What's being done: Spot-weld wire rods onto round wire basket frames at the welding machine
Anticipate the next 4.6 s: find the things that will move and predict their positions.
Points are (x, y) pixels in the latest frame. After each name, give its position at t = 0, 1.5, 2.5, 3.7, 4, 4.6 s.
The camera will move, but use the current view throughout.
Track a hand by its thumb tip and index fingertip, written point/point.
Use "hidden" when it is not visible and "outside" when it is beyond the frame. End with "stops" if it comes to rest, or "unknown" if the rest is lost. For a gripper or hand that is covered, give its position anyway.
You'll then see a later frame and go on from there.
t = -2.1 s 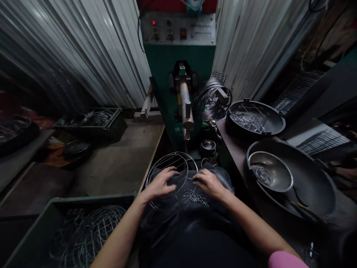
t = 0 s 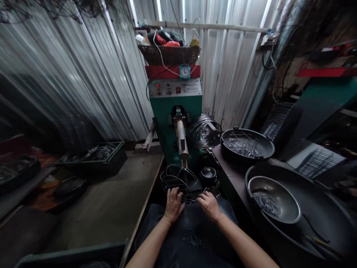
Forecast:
round wire basket frame: (181, 183) (171, 175) stops
left hand: (181, 204)/(183, 194) (176, 186)/(178, 169) (176, 183)/(177, 168) (151, 229)/(148, 227) (150, 216)/(147, 214) (146, 180)/(147, 183)
right hand: (197, 199)/(197, 201) (190, 171)/(188, 173) (188, 170)/(187, 171) (202, 240)/(200, 239) (208, 242)/(205, 241) (213, 238)/(211, 238)

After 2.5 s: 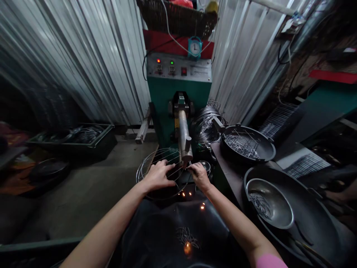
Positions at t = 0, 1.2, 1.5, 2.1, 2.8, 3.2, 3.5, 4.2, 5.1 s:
left hand: (174, 183)/(175, 165) (143, 230)/(140, 226) (142, 217)/(139, 213) (138, 178)/(140, 180) (142, 173)/(141, 176) (144, 172)/(142, 176) (151, 175)/(145, 177) (151, 170)/(146, 171) (146, 171)/(145, 171)
right hand: (188, 168)/(186, 169) (196, 240)/(193, 238) (203, 243)/(199, 241) (207, 239)/(205, 238) (205, 239)/(201, 237) (204, 239)/(202, 240) (207, 251)/(204, 254) (220, 223)/(219, 225) (213, 221)/(210, 219)

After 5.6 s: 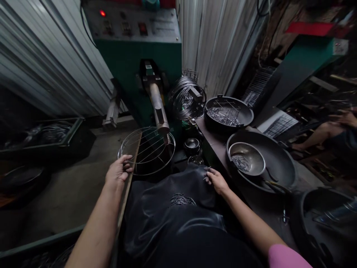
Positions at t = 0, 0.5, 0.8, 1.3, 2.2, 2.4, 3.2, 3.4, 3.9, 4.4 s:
round wire basket frame: (147, 152) (145, 154) (150, 150) (148, 147) (149, 148) (149, 148) (151, 144) stops
left hand: (133, 157)/(124, 159) (132, 161)/(124, 165) (136, 157)/(128, 161) (133, 153)/(125, 153) (132, 152)/(127, 153) (133, 151)/(127, 151) (136, 148)/(129, 150) stops
right hand: (206, 173)/(205, 170) (202, 176)/(203, 176) (194, 156)/(193, 156) (173, 153)/(172, 153) (172, 154)/(170, 153) (172, 153)/(170, 153) (174, 149)/(172, 148) (173, 148)/(172, 147) (174, 147)/(173, 146) (201, 172)/(198, 169)

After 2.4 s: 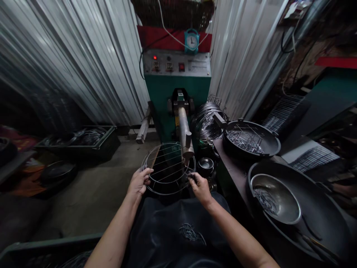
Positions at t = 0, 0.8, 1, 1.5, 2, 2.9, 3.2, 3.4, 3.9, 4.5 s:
left hand: (153, 170)/(147, 168) (156, 167)/(149, 168) (156, 166)/(149, 168) (156, 166)/(150, 169) (157, 165)/(150, 169) (154, 175)/(147, 176) (155, 176)/(146, 179) (156, 175)/(147, 178) (157, 173)/(149, 176) (157, 171)/(149, 172)
right hand: (190, 178)/(187, 177) (192, 173)/(190, 172) (191, 172)/(190, 170) (193, 171)/(191, 170) (218, 205)/(214, 199) (216, 206)/(216, 204) (217, 209)/(217, 207) (216, 209)/(215, 206) (192, 180)/(192, 180) (190, 178)/(188, 177)

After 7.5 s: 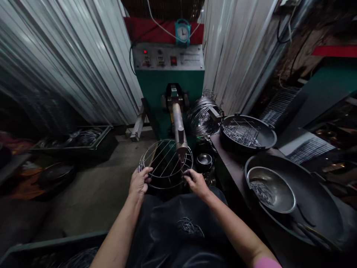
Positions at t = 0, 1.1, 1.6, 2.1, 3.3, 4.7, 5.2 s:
left hand: (153, 167)/(145, 169) (155, 163)/(149, 165) (155, 164)/(149, 168) (156, 166)/(150, 171) (157, 169)/(150, 171) (154, 153)/(150, 156) unknown
right hand: (185, 176)/(184, 177) (186, 168)/(185, 168) (196, 166)/(194, 165) (211, 196)/(207, 194) (185, 174)/(183, 176) (212, 191)/(209, 192) (212, 194)/(214, 195)

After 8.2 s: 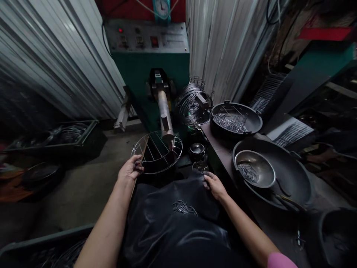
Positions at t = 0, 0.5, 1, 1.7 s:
right hand: (203, 175)/(202, 174) (175, 163)/(173, 164) (175, 163)/(174, 163) (176, 158)/(175, 159)

